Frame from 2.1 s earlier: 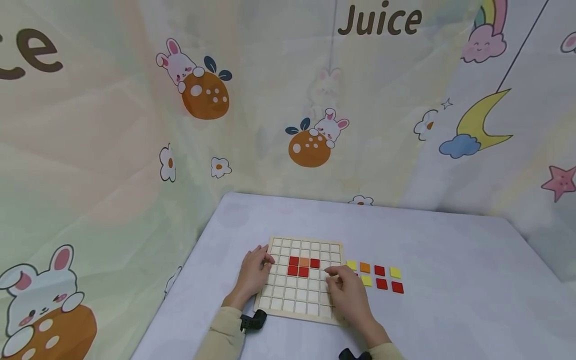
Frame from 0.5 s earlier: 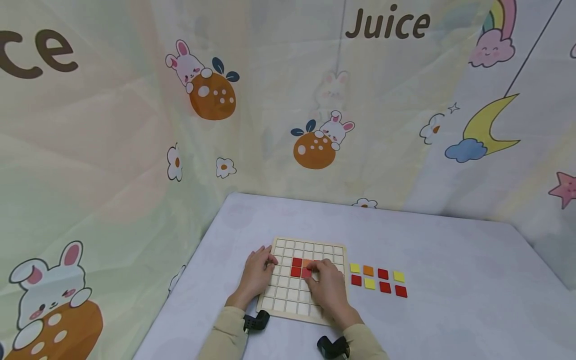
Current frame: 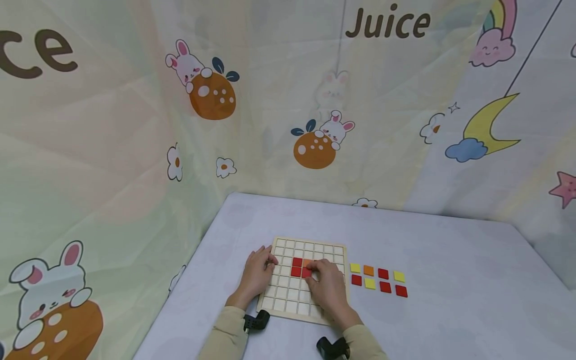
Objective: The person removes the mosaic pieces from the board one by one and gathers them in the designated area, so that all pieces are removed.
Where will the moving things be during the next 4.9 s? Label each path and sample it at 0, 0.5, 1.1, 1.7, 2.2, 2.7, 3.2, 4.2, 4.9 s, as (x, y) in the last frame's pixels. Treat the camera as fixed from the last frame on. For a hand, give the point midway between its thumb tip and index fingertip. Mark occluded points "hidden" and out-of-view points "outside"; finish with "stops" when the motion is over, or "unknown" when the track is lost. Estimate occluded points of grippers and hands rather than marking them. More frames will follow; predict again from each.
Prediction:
red square tile: (306, 272) (310, 272) (328, 279) (345, 284) (353, 285) (361, 290) (359, 294) stops
right hand: (309, 275) (311, 272) (329, 280) (346, 285) (354, 286) (364, 292) (362, 297) (362, 297) (347, 290)

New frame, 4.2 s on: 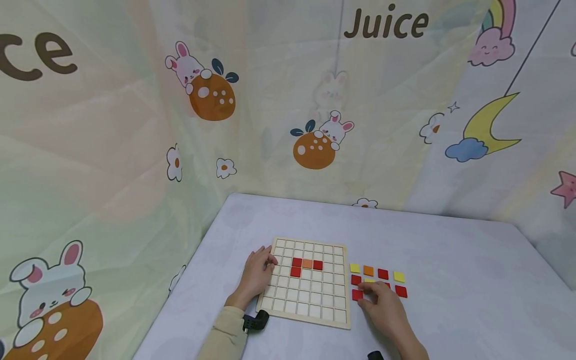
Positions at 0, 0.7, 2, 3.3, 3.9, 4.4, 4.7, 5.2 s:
red square tile: (318, 265) (318, 265) (318, 265) (317, 266) (317, 265) (320, 269) (325, 277) (336, 284)
right hand: (362, 297) (347, 290) (326, 271) (318, 267) (319, 268) (321, 271) (325, 278) (336, 286)

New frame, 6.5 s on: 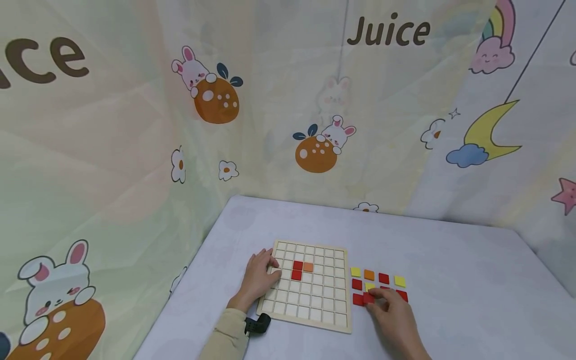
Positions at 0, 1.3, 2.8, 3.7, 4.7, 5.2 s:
right hand: (371, 301) (375, 305) (352, 286) (305, 278) (298, 276) (298, 277)

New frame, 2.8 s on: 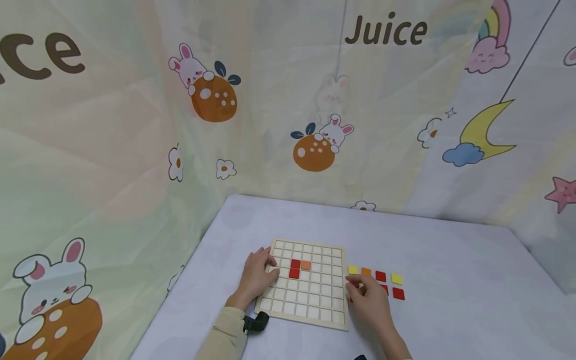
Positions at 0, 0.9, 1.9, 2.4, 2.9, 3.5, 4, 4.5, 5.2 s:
red square tile: (294, 273) (294, 273) (294, 273) (294, 273) (295, 273) (311, 286) (323, 296) (340, 300) (366, 297)
right hand: (349, 284) (303, 277) (296, 275) (296, 275) (297, 276) (312, 286) (323, 297) (341, 300) (368, 299)

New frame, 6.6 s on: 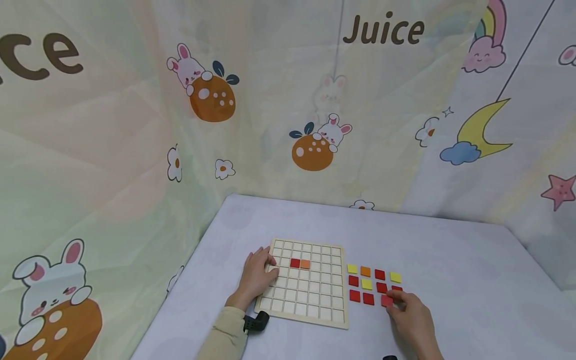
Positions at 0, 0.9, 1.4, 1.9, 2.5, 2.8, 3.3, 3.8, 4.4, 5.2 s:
right hand: (391, 303) (389, 304) (389, 304) (383, 291) (335, 281) (316, 274) (310, 267) stops

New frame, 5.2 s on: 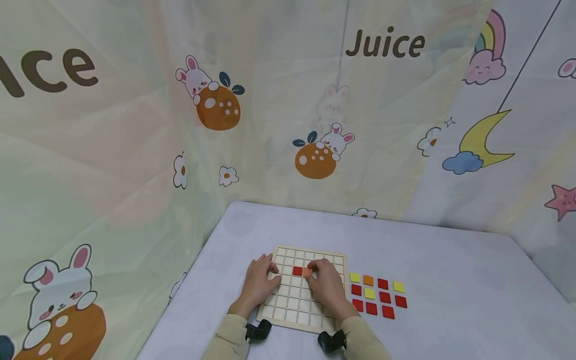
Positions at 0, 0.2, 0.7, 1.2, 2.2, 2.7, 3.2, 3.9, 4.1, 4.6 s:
orange square tile: (307, 272) (307, 272) (322, 277) (348, 286) (387, 301) (401, 310) (404, 314) (404, 314) (403, 315) hidden
right hand: (309, 274) (309, 274) (322, 279) (349, 287) (392, 303) (406, 310) (408, 315) (407, 314) (405, 308) (386, 295)

